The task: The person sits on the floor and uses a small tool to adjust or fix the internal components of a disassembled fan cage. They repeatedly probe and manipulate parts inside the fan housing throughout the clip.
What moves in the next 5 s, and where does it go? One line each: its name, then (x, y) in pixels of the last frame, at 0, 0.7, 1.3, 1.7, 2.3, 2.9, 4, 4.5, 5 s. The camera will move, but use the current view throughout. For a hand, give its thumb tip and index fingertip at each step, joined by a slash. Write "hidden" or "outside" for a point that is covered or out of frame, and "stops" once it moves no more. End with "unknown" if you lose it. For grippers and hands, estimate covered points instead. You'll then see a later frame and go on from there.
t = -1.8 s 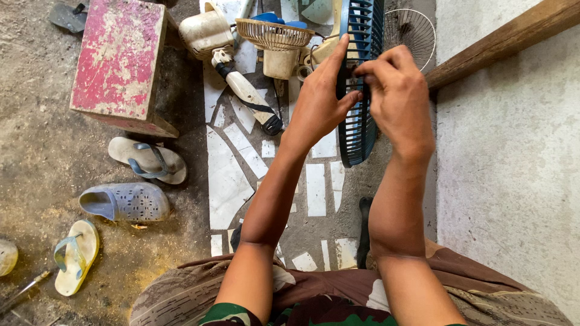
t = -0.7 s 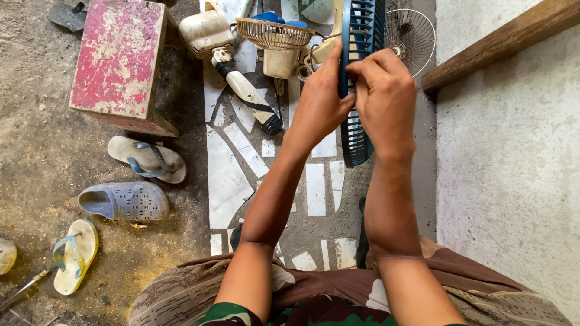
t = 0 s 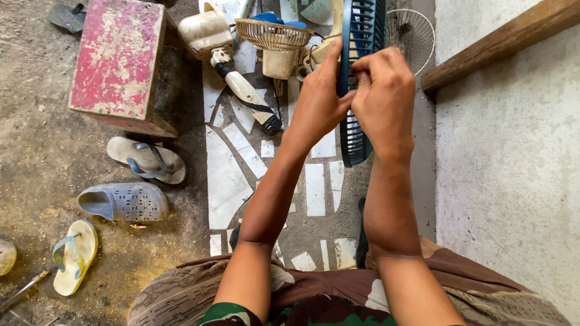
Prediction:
dark blue fan cage: (362, 72) (362, 74) (363, 73) (363, 73) (361, 74) (339, 71) (327, 71) (329, 63) (312, 59)
small dark tool: hidden (366, 66) (359, 79) (358, 77) (357, 73) (331, 46) (311, 72) hidden hidden
left hand: (356, 91)/(336, 35) (362, 94)/(337, 34) (349, 94)/(337, 37) (358, 96)/(337, 37) (356, 94)/(335, 35) (328, 86)/(296, 32) (306, 76)/(268, 43) (303, 72)/(269, 44) (288, 68)/(252, 45)
right hand: (362, 69)/(359, 66) (382, 59)/(381, 58) (347, 86)/(358, 63) (361, 72)/(358, 66) (362, 71)/(361, 62) (339, 48)/(335, 35) (316, 69)/(316, 63) (314, 63)/(311, 55) (300, 64)/(292, 53)

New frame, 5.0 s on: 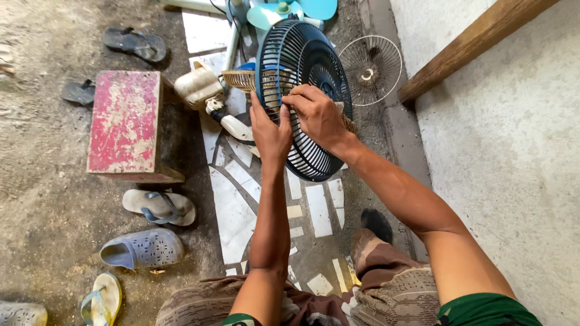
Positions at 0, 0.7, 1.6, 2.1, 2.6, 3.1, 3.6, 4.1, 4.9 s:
left hand: (284, 107)/(253, 92) (285, 107)/(257, 91) (290, 101)/(262, 85) (294, 99)/(268, 83) (299, 100)/(264, 83) (298, 100)/(265, 82) (295, 102)/(263, 86) (290, 100)/(267, 83) (292, 98)/(270, 77)
right hand: (293, 105)/(285, 96) (297, 106)/(290, 101) (304, 96)/(302, 94) (305, 99)/(303, 94) (307, 97)/(307, 91) (306, 97)/(306, 92) (299, 93)/(298, 88) (310, 102)/(303, 92) (320, 95)/(315, 89)

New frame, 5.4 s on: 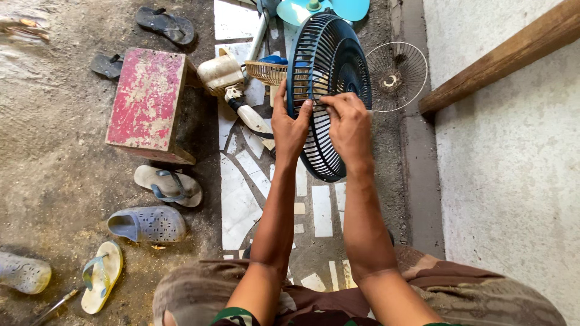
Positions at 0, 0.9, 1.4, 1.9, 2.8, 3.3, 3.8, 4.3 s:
small dark tool: (320, 102) (316, 98) (319, 100) (325, 102) (327, 99) (329, 98) (331, 98) (323, 103)
left hand: (309, 100)/(286, 78) (306, 96)/(285, 73) (307, 99)/(286, 76) (306, 101)/(286, 77) (311, 100)/(290, 76) (303, 101)/(290, 77) (310, 101)/(296, 75) (319, 108)/(306, 75)
right hand: (326, 106)/(322, 98) (322, 96)/(319, 89) (327, 99)/(319, 91) (334, 101)/(327, 94) (324, 105)/(325, 97) (326, 102)/(334, 92) (336, 96)/(338, 94) (330, 105)/(330, 100)

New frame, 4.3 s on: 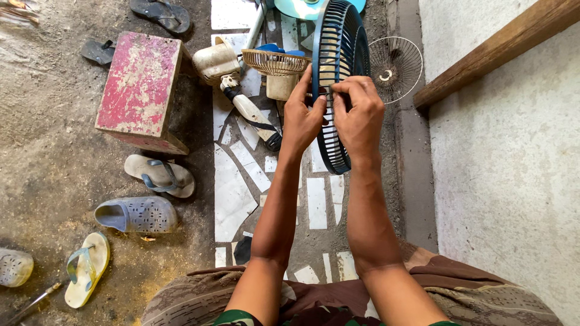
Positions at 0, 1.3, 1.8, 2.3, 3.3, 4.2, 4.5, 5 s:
small dark tool: (330, 90) (336, 90) (339, 88) (344, 87) hidden (357, 82) (352, 94) (349, 87)
left hand: (324, 96)/(311, 62) (334, 100)/(327, 73) (335, 99)/(327, 73) (336, 98)/(327, 73) (334, 98)/(327, 75) (323, 93)/(314, 67) stops
right hand: (336, 92)/(337, 87) (343, 88)/(344, 83) (347, 86)/(347, 80) (350, 82)/(349, 78) (339, 86)/(339, 85) (359, 83)/(364, 75) (345, 101)/(349, 88) (347, 89)/(348, 77)

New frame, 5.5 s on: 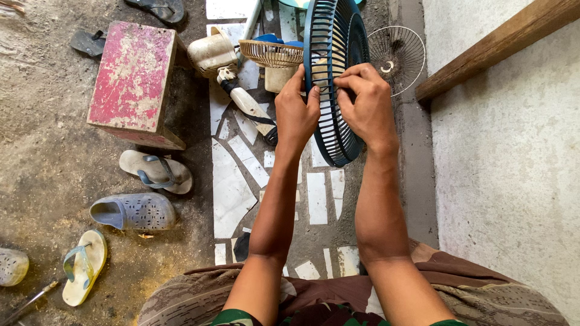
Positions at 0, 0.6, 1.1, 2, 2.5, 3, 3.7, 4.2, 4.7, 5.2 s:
small dark tool: (336, 85) (345, 80) (346, 79) (347, 84) (347, 86) (354, 82) (341, 80) (342, 79) (354, 75) (361, 67)
left hand: (316, 86)/(303, 62) (317, 85)/(308, 60) (323, 86)/(313, 62) (321, 86)/(311, 62) (325, 88)/(316, 64) (327, 87)/(316, 64) (321, 84)/(310, 59) stops
right hand: (340, 88)/(335, 79) (347, 85)/(345, 79) (353, 81)/(351, 73) (340, 92)/(345, 80) (352, 88)/(350, 84) (355, 81)/(357, 80) (343, 80)/(345, 78) (343, 80)/(345, 77) (358, 79)/(359, 76) (361, 71)/(365, 65)

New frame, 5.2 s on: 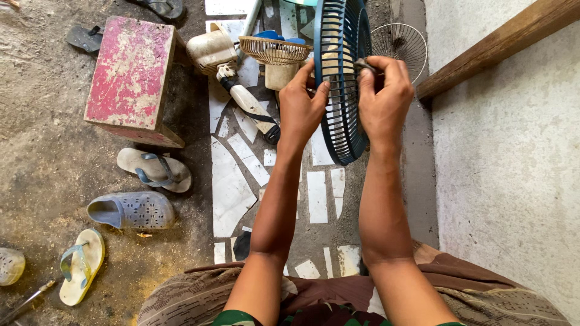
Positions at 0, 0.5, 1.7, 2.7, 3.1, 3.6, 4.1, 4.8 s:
small dark tool: (365, 65) (336, 81) (344, 83) (358, 73) (338, 86) (343, 85) (344, 73) (351, 72)
left hand: (327, 82)/(315, 57) (328, 82)/(318, 58) (338, 96)/(325, 64) (332, 91)/(318, 56) (337, 91)/(323, 58) (342, 95)/(327, 64) (337, 93)/(323, 62) (333, 92)/(318, 60)
right hand: (366, 69)/(369, 63) (343, 84)/(342, 79) (351, 81)/(347, 73) (361, 73)/(360, 65) (343, 77)/(342, 73) (348, 85)/(344, 75) (347, 75)/(346, 67) (350, 74)/(349, 65)

